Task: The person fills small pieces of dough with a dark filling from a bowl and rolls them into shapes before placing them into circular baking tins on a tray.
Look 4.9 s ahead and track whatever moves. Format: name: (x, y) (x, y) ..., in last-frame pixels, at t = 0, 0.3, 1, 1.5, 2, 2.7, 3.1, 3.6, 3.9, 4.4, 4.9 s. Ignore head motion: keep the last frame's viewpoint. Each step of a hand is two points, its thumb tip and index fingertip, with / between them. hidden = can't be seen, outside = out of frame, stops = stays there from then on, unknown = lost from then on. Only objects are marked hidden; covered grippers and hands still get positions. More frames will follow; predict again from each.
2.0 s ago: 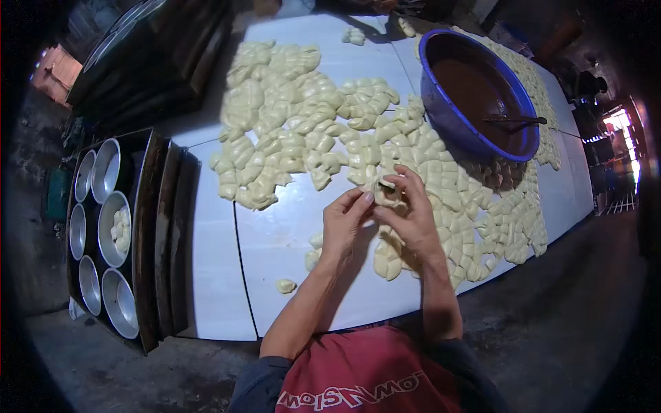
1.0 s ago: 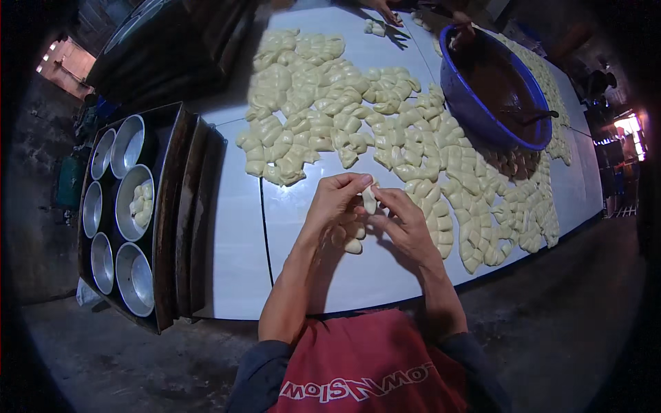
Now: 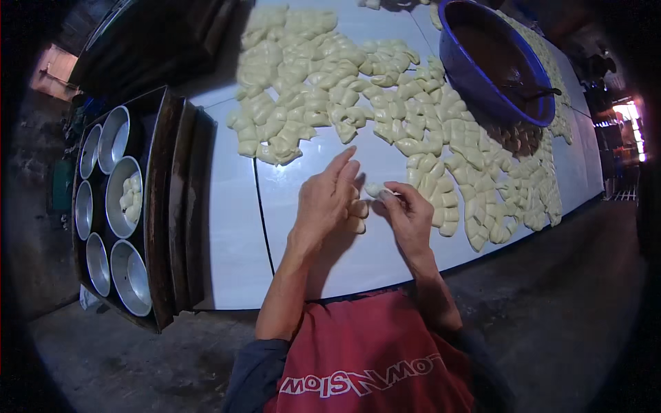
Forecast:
filled dough piece: hidden hidden (355, 129) (393, 157) (387, 167) (448, 166) (508, 93) (489, 84) (502, 87) (472, 139) (395, 173)
left hand: (353, 163)/(353, 161) (347, 183)/(346, 178) (344, 135)/(339, 121) (392, 162)/(385, 160) (385, 169)/(380, 161) (472, 180)/(456, 136) (447, 158)/(432, 126) (432, 150)/(428, 141) (437, 156)/(434, 147) (456, 156)/(461, 149) (372, 170)/(378, 170)
right hand: (378, 197)/(382, 187) (380, 199)/(379, 190) (366, 121)/(370, 110) (396, 160)/(393, 146) (388, 168)/(386, 160) (460, 161)/(456, 147) (515, 82)/(511, 80) (490, 83)/(488, 84) (505, 84)/(504, 84) (483, 114)/(478, 115) (407, 179)/(404, 154)

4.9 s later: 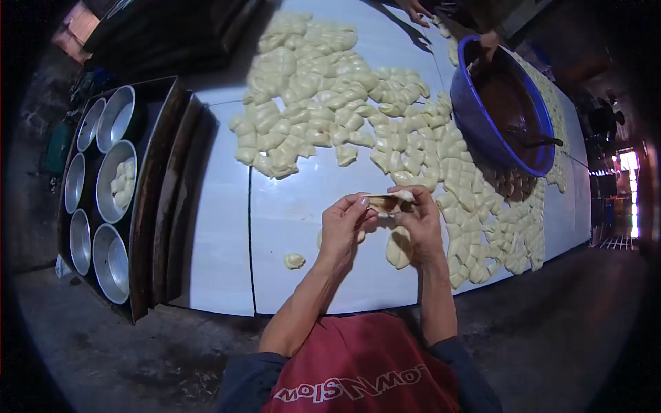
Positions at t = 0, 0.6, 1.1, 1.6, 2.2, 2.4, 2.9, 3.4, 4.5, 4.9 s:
filled dough piece: (386, 203) (362, 191) (354, 214) (361, 219) (356, 232) (362, 247) (359, 248) (350, 242) hidden hidden
cluster of filled dough rolls: (344, 235) (344, 235) (344, 235) (344, 235) (344, 235) (344, 235) (344, 235) (342, 232) (127, 263) (119, 263)
left hand: (364, 198)/(371, 199) (356, 192)/(358, 184) (355, 202)/(359, 200) (360, 222)/(369, 213) (356, 223)/(358, 223) (357, 235)/(361, 233) (325, 253)/(314, 208) (330, 248)/(333, 200) (122, 276)/(114, 256) (103, 281)/(90, 261)
right hand: (397, 212)/(398, 187) (364, 205)/(366, 192) (354, 229)/(354, 206) (366, 212)/(381, 201) (370, 229)/(373, 215) (374, 254)/(376, 243) (369, 252)/(377, 234) (358, 235)/(371, 213) (120, 226)/(117, 222) (136, 243)/(124, 231)

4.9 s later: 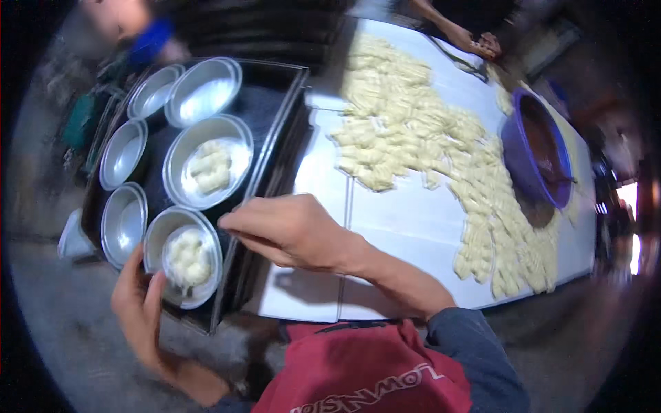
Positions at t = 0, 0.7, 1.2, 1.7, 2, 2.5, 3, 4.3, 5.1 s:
small dough scrap: (388, 270) (388, 270) (392, 269) (390, 265) (393, 274) hidden hidden (386, 255) (386, 255)
filled dough piece: (432, 181) (434, 227) (435, 252) (411, 261) (406, 264) (407, 262) (429, 247) (530, 172) (490, 209)
left hand: (161, 274)/(144, 247) (422, 242)/(415, 213) (390, 275)/(391, 248) (390, 268)/(388, 257) (405, 281)/(398, 241) (393, 259)/(398, 249) (428, 262)/(415, 239) (471, 234)/(467, 227) (483, 203)/(490, 207)
right hand: (247, 237)/(234, 220) (440, 218)/(435, 210) (435, 247)/(427, 244) (403, 259)/(398, 255) (405, 261)/(395, 253) (403, 260)/(405, 254) (438, 242)/(428, 224) (533, 170)/(532, 170) (502, 192)/(497, 186)

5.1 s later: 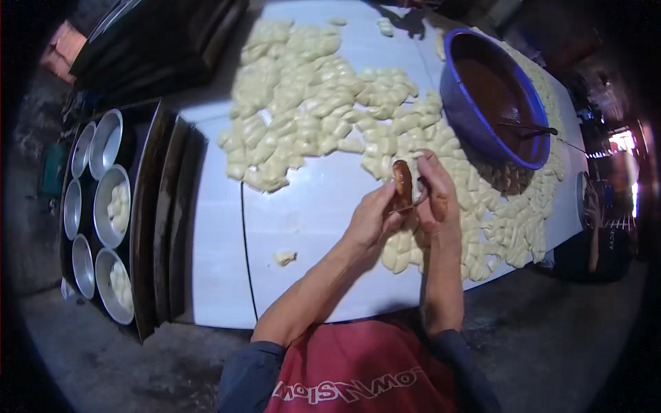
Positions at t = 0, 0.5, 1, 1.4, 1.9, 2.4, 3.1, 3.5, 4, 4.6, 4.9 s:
filled dough piece: (404, 183) (327, 207) (322, 219) (325, 233) (322, 250) stops
filled dough piece: hidden hidden hidden hidden hidden (278, 173) (284, 182) (334, 213) (345, 194) (407, 209) (385, 208)
left hand: (389, 178)/(409, 179) (325, 210)/(326, 199) (321, 203)/(327, 196) (325, 225)/(328, 210) (306, 229)/(303, 221) (281, 185)/(267, 171) (274, 187)/(271, 177) (286, 173)/(286, 155) (334, 202)/(332, 181) (328, 195)/(329, 171) (391, 226)/(381, 195)
right hand: (420, 157)/(415, 151) (333, 223)/(334, 205) (328, 234)/(326, 212) (328, 219)/(338, 209) (328, 247)/(330, 239) (290, 166)/(289, 155) (297, 189)/(297, 176) (333, 215)/(338, 205) (337, 193)/(340, 188) (415, 203)/(409, 187) (393, 209)/(391, 192)

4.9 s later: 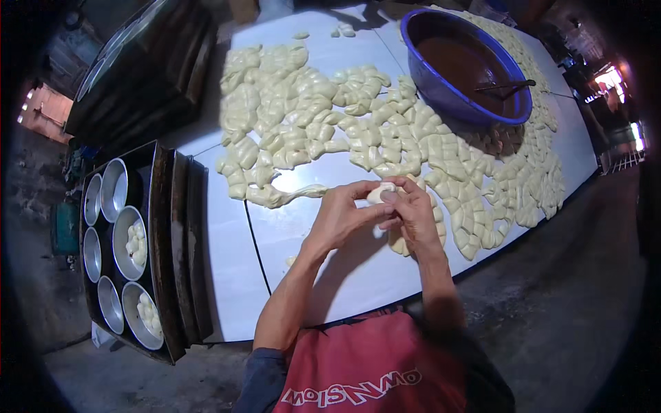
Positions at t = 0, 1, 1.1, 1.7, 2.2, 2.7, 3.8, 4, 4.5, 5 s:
filled dough piece: (382, 193) (474, 90) (462, 98) (461, 97) (375, 175) (351, 198) (337, 224) stops
filled dough piece: (313, 191) (313, 191) (313, 191) (313, 191) (313, 191) (313, 191) (313, 191) (305, 192) (310, 188) (364, 182)
left hand: (391, 208)/(377, 182) (443, 190)/(434, 168) (430, 188)/(421, 171) (431, 165)/(428, 157) (357, 175)/(361, 171) (342, 177)/(344, 175) (285, 216)/(277, 206) (287, 208)/(276, 192) (300, 195)/(299, 192) (358, 188)/(348, 172)
right hand: (390, 192)/(386, 177) (472, 79)/(469, 82) (459, 85)/(457, 87) (460, 77)/(456, 82) (381, 183)/(383, 152) (357, 194)/(351, 185) (341, 223)/(341, 206) (314, 197)/(312, 177) (311, 188)/(314, 185) (366, 180)/(365, 167)

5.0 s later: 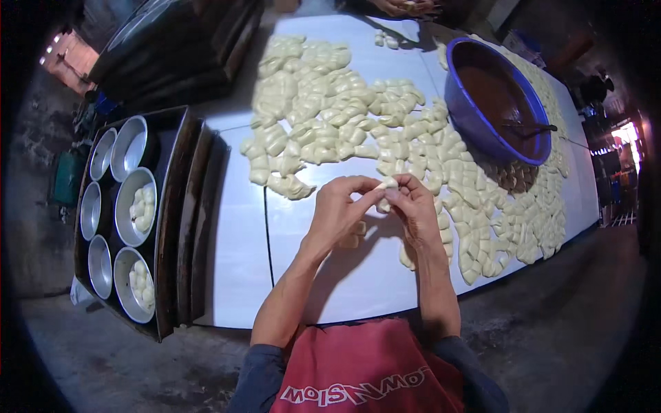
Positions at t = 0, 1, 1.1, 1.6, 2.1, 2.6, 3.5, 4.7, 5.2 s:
filled dough piece: (387, 191) (484, 132) (480, 127) (480, 128) (381, 188) (355, 203) (362, 221) (356, 228) hidden
plain dough piece: (293, 188) (293, 188) (293, 188) (293, 188) (293, 188) (293, 188) (293, 188) (318, 192) (352, 204)
left hand: (381, 196)/(371, 179) (423, 184)/(428, 180) (420, 185)/(423, 182) (440, 180)/(443, 179) (364, 187)/(366, 182) (351, 183)/(354, 184) (357, 212)/(361, 208) (284, 189)/(284, 178) (355, 218)/(345, 187)
right hand: (388, 189)/(388, 177) (482, 130)/(481, 129) (480, 129)/(477, 127) (484, 107)/(479, 109) (382, 201)/(384, 173) (358, 216)/(353, 194) (359, 201)/(361, 198) (335, 188)/(337, 183) (361, 202)/(364, 191)

